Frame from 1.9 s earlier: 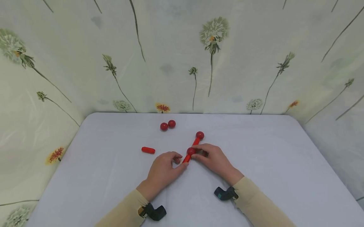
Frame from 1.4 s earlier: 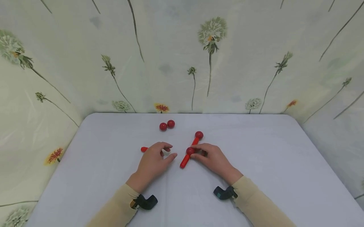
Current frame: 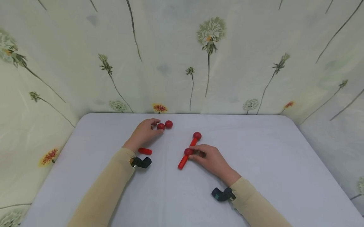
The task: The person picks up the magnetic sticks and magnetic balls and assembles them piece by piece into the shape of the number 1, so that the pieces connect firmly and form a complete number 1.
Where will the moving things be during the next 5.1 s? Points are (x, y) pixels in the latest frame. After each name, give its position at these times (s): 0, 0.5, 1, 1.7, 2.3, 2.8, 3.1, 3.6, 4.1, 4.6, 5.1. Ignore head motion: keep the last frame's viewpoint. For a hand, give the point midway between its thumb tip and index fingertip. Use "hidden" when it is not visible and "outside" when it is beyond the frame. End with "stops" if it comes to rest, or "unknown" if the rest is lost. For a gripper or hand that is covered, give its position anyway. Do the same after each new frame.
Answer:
red magnetic ball: (161, 127) (161, 127) (156, 126) (154, 134) (158, 149) (164, 157) (165, 159) (166, 163) (169, 168) (172, 168) (175, 168)
left hand: (169, 126) (169, 127) (165, 126) (163, 135) (169, 147) (173, 157) (174, 159) (176, 163) (179, 166) (182, 167) (185, 167)

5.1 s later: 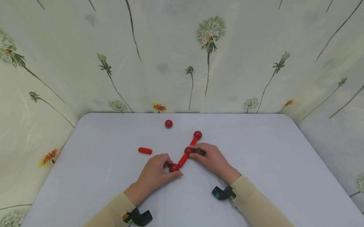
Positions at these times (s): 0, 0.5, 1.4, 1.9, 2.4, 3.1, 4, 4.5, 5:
red magnetic ball-and-stick chain: (189, 151) (188, 150) (188, 150) (188, 150) (189, 149) (189, 148) (190, 147) (191, 145) (191, 143)
red magnetic ball: (174, 168) (175, 169) (177, 171) (177, 170) (177, 168) (179, 168) (180, 166) (181, 165) (181, 162)
left hand: (184, 168) (184, 168) (186, 170) (186, 169) (185, 167) (185, 165) (155, 152) stops
right hand: (196, 151) (196, 151) (196, 151) (196, 151) (197, 150) (197, 148) (199, 147) (199, 146) (199, 143)

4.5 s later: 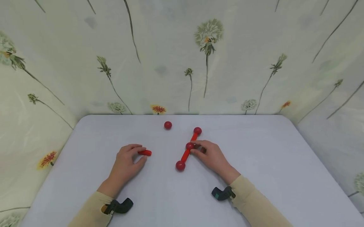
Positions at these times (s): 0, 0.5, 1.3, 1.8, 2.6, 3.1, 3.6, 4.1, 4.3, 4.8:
red magnetic stick: (145, 153) (145, 153) (144, 154) (144, 154) (152, 158) (162, 164) (166, 166) (168, 167) (170, 167) (173, 167)
left hand: (154, 152) (154, 153) (153, 152) (153, 153) (161, 157) (170, 162) (174, 164) (177, 165) (178, 166) (182, 166)

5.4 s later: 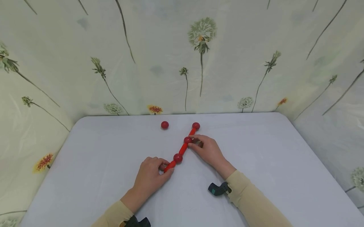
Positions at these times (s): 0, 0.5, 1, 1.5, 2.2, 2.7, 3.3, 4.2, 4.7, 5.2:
right hand: (196, 140) (196, 141) (196, 141) (196, 141) (196, 141) (191, 148) (186, 154) stops

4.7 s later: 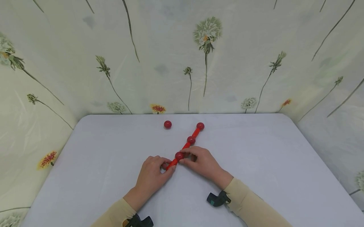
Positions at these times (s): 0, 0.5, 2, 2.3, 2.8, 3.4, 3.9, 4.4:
red magnetic ball: (168, 125) (168, 125) (168, 125) (168, 125) (167, 124) (167, 125) (166, 125) (160, 129)
left hand: (180, 163) (180, 160) (170, 127) (172, 124) (175, 124) (175, 125) (174, 125) (170, 129)

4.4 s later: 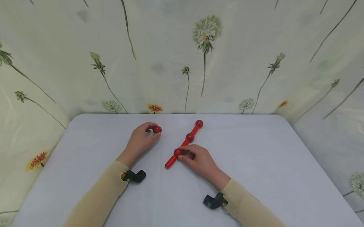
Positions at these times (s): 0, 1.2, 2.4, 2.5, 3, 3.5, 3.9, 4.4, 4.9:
red magnetic ball: (157, 130) (153, 145) (157, 151) (158, 152) (159, 158) (159, 164) (159, 168) (161, 170) (162, 170)
left hand: (166, 129) (163, 144) (166, 150) (166, 151) (167, 157) (166, 163) (166, 166) (168, 168) unknown

